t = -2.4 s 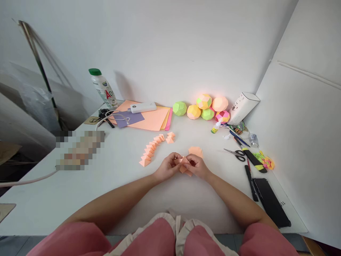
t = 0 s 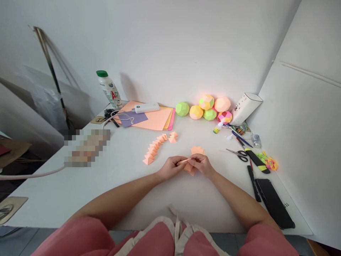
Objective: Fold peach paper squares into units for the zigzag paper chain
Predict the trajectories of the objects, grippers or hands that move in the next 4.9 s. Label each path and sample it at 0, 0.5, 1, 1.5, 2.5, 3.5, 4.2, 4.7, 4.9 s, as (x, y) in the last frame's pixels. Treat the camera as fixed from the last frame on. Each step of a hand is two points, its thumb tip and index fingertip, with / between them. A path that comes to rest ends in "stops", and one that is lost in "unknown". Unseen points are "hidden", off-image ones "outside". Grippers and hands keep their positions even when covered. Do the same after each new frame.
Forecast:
left hand: (187, 163)/(189, 164) (187, 162)/(189, 165) (187, 162)/(184, 170) (187, 162)/(186, 159) (186, 161)/(185, 161) (186, 161)/(183, 164) (187, 161)/(183, 164) (185, 159)/(181, 162) (182, 155)/(179, 160)

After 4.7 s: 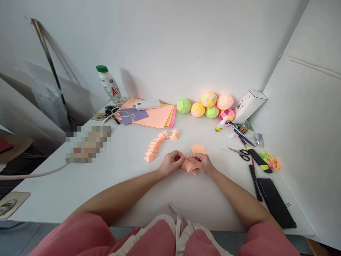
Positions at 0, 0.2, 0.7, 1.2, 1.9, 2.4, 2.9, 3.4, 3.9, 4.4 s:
left hand: (186, 157)/(182, 160) (184, 153)/(180, 158) (187, 163)/(185, 164) (182, 160)/(181, 161) (186, 161)/(185, 162) (185, 162)/(184, 163) (185, 164)/(184, 165) (186, 165)/(184, 165) (185, 162)/(183, 162) (185, 160)/(183, 161)

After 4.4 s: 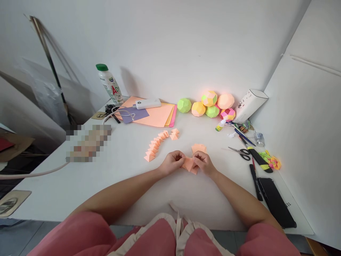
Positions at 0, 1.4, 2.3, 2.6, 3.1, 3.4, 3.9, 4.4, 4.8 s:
left hand: (186, 159)/(184, 160) (184, 154)/(183, 152) (186, 159)/(188, 152) stops
right hand: (194, 158)/(195, 161) (192, 156)/(192, 157) (191, 158)/(188, 157) stops

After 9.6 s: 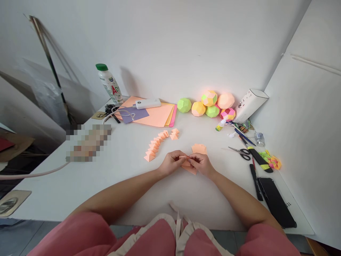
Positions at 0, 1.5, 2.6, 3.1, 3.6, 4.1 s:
left hand: (187, 157)/(188, 161) (187, 158)/(187, 160) (187, 157)/(185, 163) (187, 158)/(185, 161) (184, 159)/(184, 161) (182, 156)/(181, 159)
right hand: (189, 160)/(188, 161) (189, 160)/(189, 162) (190, 160)/(192, 163) (190, 160)/(192, 163) (192, 159)/(194, 161) (194, 155)/(195, 159)

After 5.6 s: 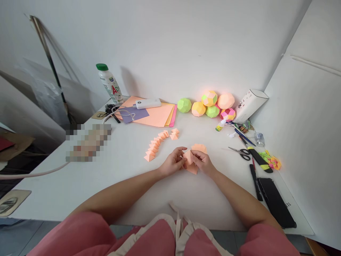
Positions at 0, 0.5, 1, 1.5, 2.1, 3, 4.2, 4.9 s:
left hand: (187, 159)/(187, 150) (186, 160)/(189, 150) (187, 160)/(189, 153) (188, 159)/(189, 153) (187, 159)/(188, 154) (186, 157)/(188, 159) stops

